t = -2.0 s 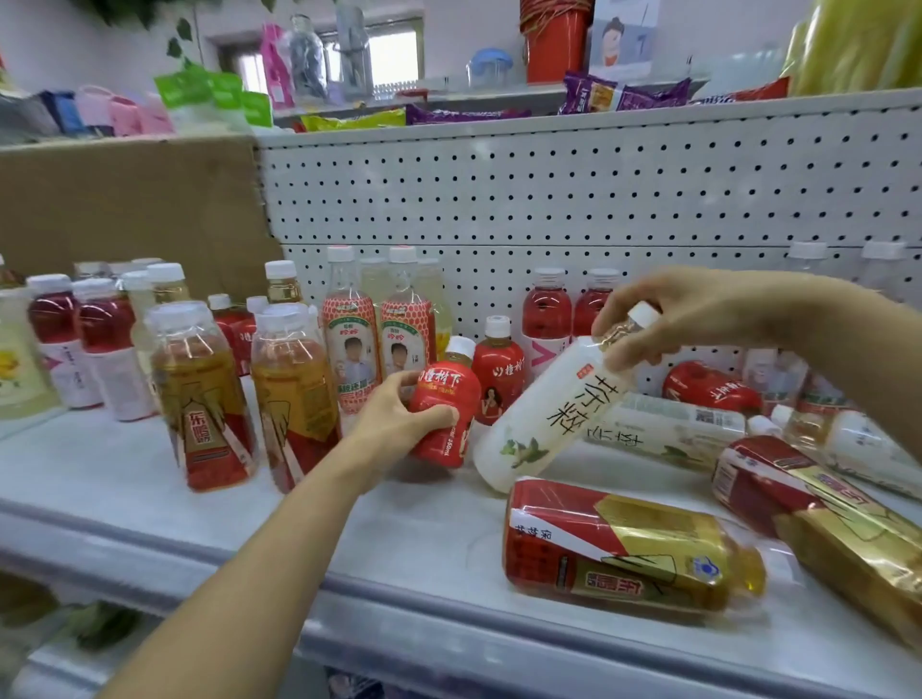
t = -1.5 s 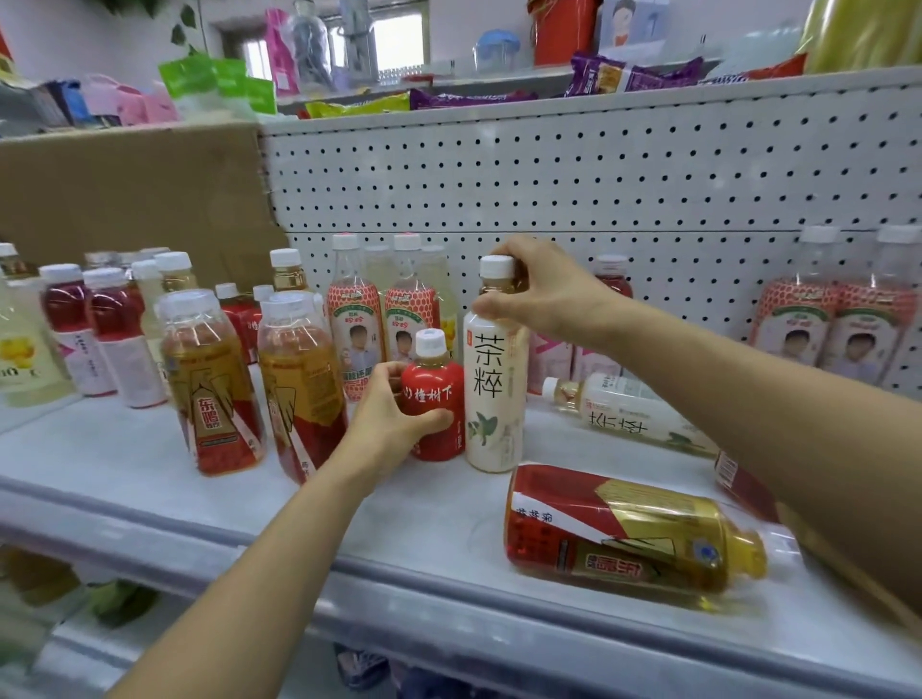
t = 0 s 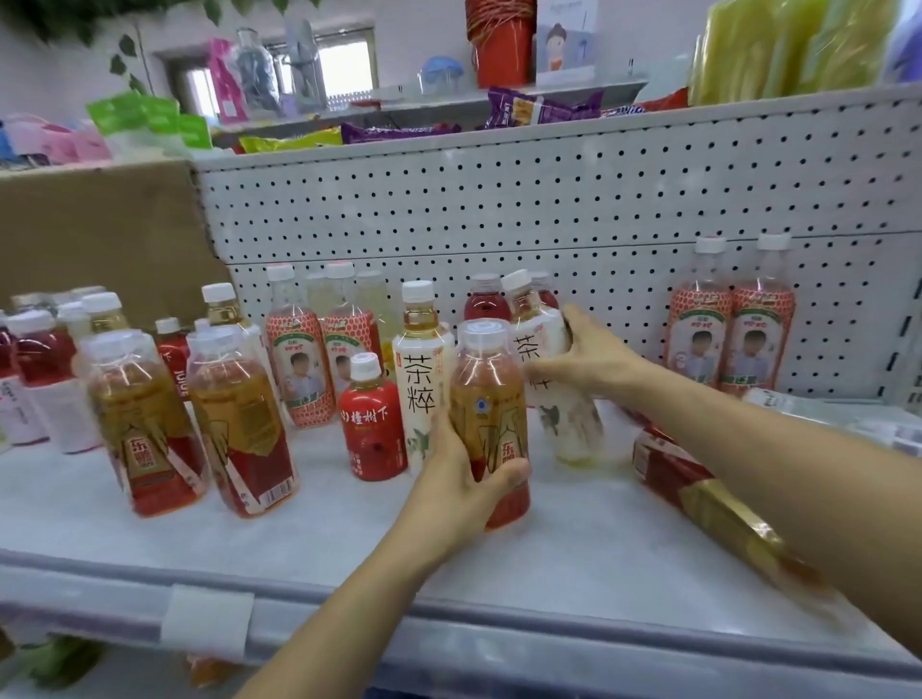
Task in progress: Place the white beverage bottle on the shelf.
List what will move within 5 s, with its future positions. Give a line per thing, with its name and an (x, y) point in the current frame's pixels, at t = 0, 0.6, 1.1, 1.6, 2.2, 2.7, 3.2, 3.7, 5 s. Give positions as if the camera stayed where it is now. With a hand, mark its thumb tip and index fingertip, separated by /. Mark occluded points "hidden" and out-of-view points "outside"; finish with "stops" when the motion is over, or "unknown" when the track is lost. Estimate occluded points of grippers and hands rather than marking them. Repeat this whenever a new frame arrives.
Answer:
white-label tea bottle: (422, 378) (422, 378) (422, 378) (422, 378) (422, 378) (422, 378) (422, 378) (422, 378) (426, 463)
gold and red energy drink bottle: (490, 425) (509, 379) (512, 388) (512, 388) (512, 388) (512, 388) (511, 384) (513, 391) (513, 391)
white-label tea bottle: (550, 372) (551, 351) stops
gold and red energy drink bottle: (728, 516) (728, 516) (745, 511) (644, 427) (630, 417) stops
small red hawthorn drink bottle: (636, 383) (636, 383) (636, 383) (653, 392) (674, 404) (672, 413) stops
white-label tea bottle: (836, 418) (836, 418) (836, 418) (836, 418) (836, 418) (855, 457) (840, 400) (798, 403) (713, 465)
left hand: (531, 460)/(470, 385) (535, 417)/(459, 361) (683, 522)/(722, 427) (684, 452)/(628, 387) (668, 440)/(619, 387) (543, 407)/(505, 365) (548, 393)/(474, 342) (499, 301)/(455, 245) (500, 472)/(447, 408)
right hand: (518, 369)/(542, 331) (638, 396)/(652, 391) (697, 529)/(712, 483) (637, 412)/(655, 396) (651, 349)/(672, 362) (769, 470)/(786, 425) (776, 385)/(804, 343) (741, 395)/(767, 344) (631, 488)/(700, 420)

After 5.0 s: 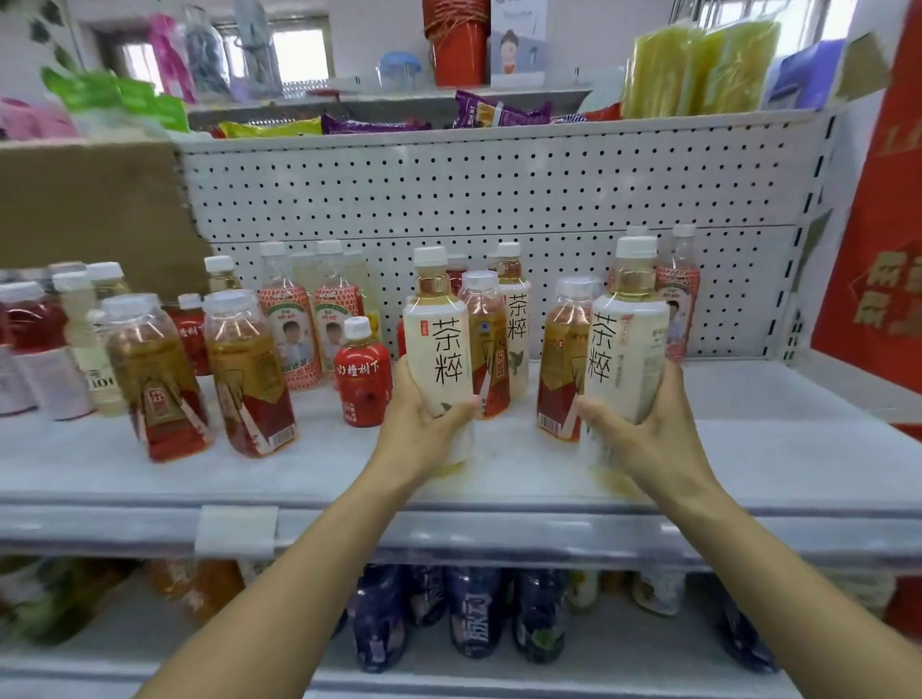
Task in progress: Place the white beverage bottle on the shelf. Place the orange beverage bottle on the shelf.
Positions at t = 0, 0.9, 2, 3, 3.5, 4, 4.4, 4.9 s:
white-label tea bottle: (438, 360) (100, 670) outside outside outside outside outside outside
white-label tea bottle: (624, 360) outside outside outside outside outside outside outside
left hand: (478, 398)/(435, 352) outside/(29, 661) outside outside outside outside outside outside
right hand: (575, 398)/(622, 350) outside/(294, 588) outside outside outside outside outside outside

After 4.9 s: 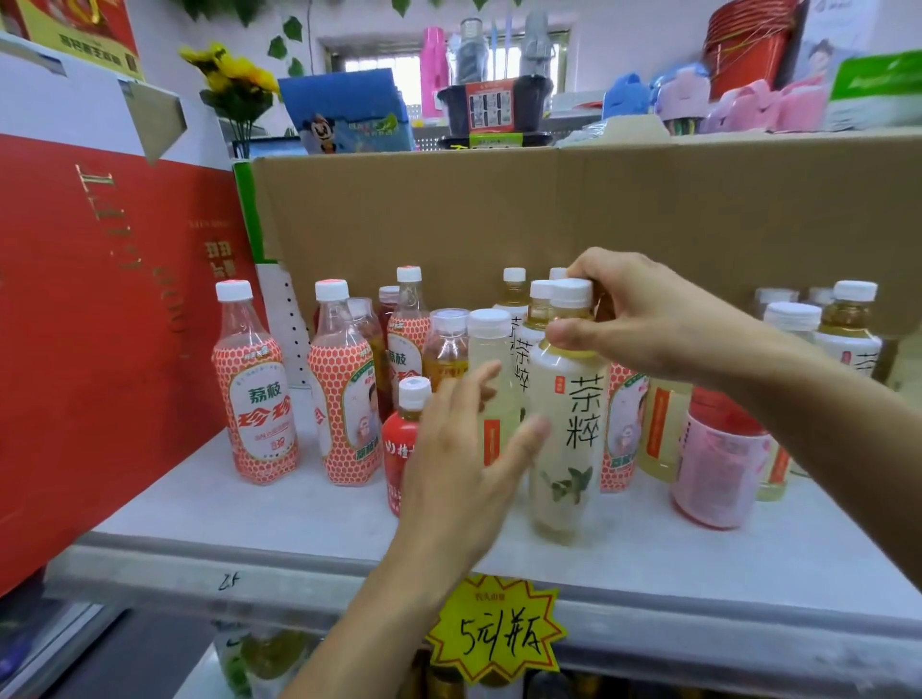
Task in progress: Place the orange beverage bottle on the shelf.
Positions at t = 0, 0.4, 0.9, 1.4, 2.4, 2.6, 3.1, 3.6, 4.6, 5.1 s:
white-label tea bottle: (566, 415) (549, 401) (547, 386) stops
pink lychee drink bottle: (344, 389) (344, 389) (344, 389) (338, 402) (601, 599) outside outside outside outside outside
pink lychee drink bottle: (622, 418) (622, 418) (622, 418) (606, 414) outside hidden hidden hidden hidden outside
left hand: (548, 417)/(508, 356) (431, 367)/(411, 316) (365, 334)/(285, 293) (376, 405)/(328, 368) (698, 651)/(515, 466) outside/(755, 589) unknown
right hand: (540, 328)/(559, 307) (532, 323)/(548, 304) (584, 343)/(625, 279) (574, 431)/(621, 398) (829, 680)/(899, 512) outside unknown

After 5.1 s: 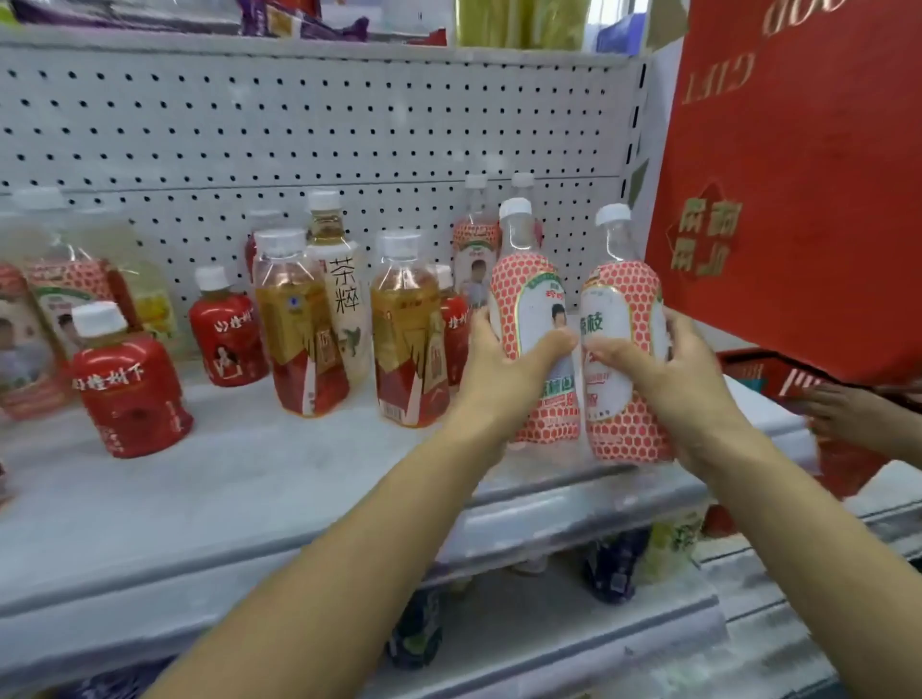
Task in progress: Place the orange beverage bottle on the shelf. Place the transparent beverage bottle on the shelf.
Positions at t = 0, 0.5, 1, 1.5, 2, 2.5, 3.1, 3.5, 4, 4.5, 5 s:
gold and red energy drink bottle: (298, 329) (298, 329) (298, 329) (300, 324) (292, 349) (124, 529) hidden hidden hidden hidden hidden
gold and red energy drink bottle: (408, 334) (408, 334) (408, 334) (410, 331) (395, 347) (337, 483) outside hidden hidden hidden hidden
pink lychee drink bottle: (532, 329) (516, 277) (510, 282) (510, 282) (510, 282) (510, 282) (510, 282) hidden hidden hidden hidden
pink lychee drink bottle: (624, 340) (599, 282) (569, 265) (566, 270) (566, 270) (566, 270) hidden hidden hidden hidden hidden
left hand: (570, 335)/(516, 309) (551, 306)/(493, 266) (561, 337)/(498, 283) (347, 343)/(248, 298) (326, 374)/(283, 332) (136, 549)/(34, 432) unknown
right hand: (593, 336)/(630, 308) (563, 305)/(606, 261) (547, 304)/(592, 258) (386, 352)/(426, 283) (355, 383)/(388, 328) (259, 562)/(328, 454) unknown

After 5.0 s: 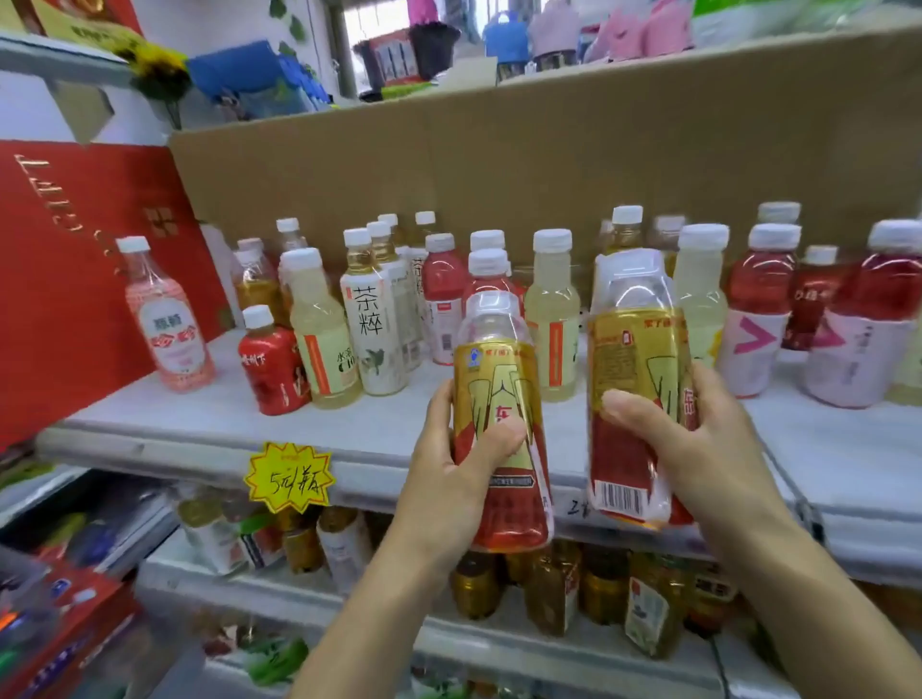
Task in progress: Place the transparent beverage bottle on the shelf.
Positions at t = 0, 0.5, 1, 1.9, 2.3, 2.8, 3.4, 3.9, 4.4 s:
gold and red energy drink bottle: (500, 425) (539, 382) (595, 366) (568, 365) (567, 365) (533, 374) (654, 370) (643, 314) (659, 245)
gold and red energy drink bottle: (641, 389) (774, 359) (811, 363) (813, 376) (813, 376) (813, 376) (813, 376) (813, 376) (810, 367)
pale yellow C100 bottle: (700, 295) (700, 295) (700, 295) (730, 339) stops
white-label tea bottle: (622, 238) (622, 238) (622, 238) (622, 238) (630, 296) (582, 329) (587, 315) stops
left hand: (523, 423)/(486, 368) (568, 373)/(534, 339) (634, 384)/(570, 330) (603, 400)/(544, 330) (598, 406)/(543, 314) (557, 425)/(515, 333) (678, 422)/(627, 321) (701, 410)/(662, 327) (617, 327)/(549, 238)
right hand: (609, 398)/(634, 348) (709, 367)/(812, 316) (764, 305)/(897, 244) (717, 266)/(722, 234) (612, 237)/(612, 229) (558, 247)/(559, 242) (646, 313)/(621, 280) (643, 269)/(629, 236) (782, 294)/(777, 254)

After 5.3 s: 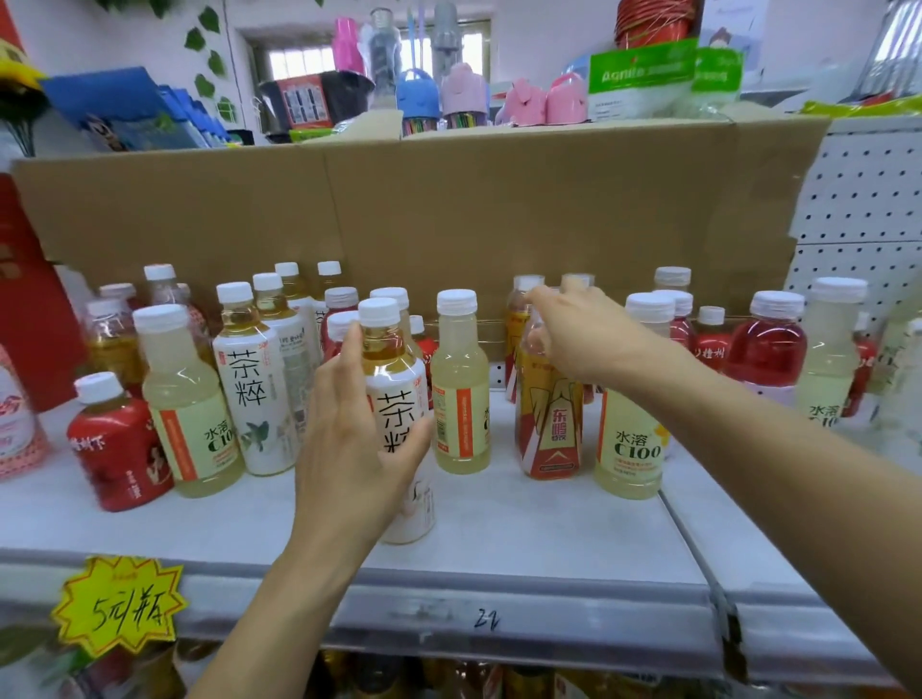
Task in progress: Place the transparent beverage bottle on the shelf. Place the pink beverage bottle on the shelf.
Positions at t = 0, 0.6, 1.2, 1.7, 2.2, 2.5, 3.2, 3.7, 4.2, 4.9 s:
pale yellow C100 bottle: (635, 404) (635, 404) (682, 423) (678, 425) (854, 467) outside outside outside outside outside
white-label tea bottle: (393, 422) (375, 426) (375, 426) (375, 426) (375, 426) (375, 426) hidden hidden hidden hidden
pale yellow C100 bottle: (460, 385) (462, 376) (511, 431) (511, 429) (683, 456) (904, 495) outside outside outside outside
left hand: (436, 414)/(352, 312) (488, 315)/(437, 304) (541, 368)/(509, 358) (578, 463)/(497, 388) (783, 475)/(684, 385) outside/(920, 425) outside outside outside outside
right hand: (536, 332)/(531, 309) (635, 341)/(645, 322) (652, 405)/(660, 366) (628, 440)/(679, 375) (781, 458)/(824, 406) outside outside outside outside outside

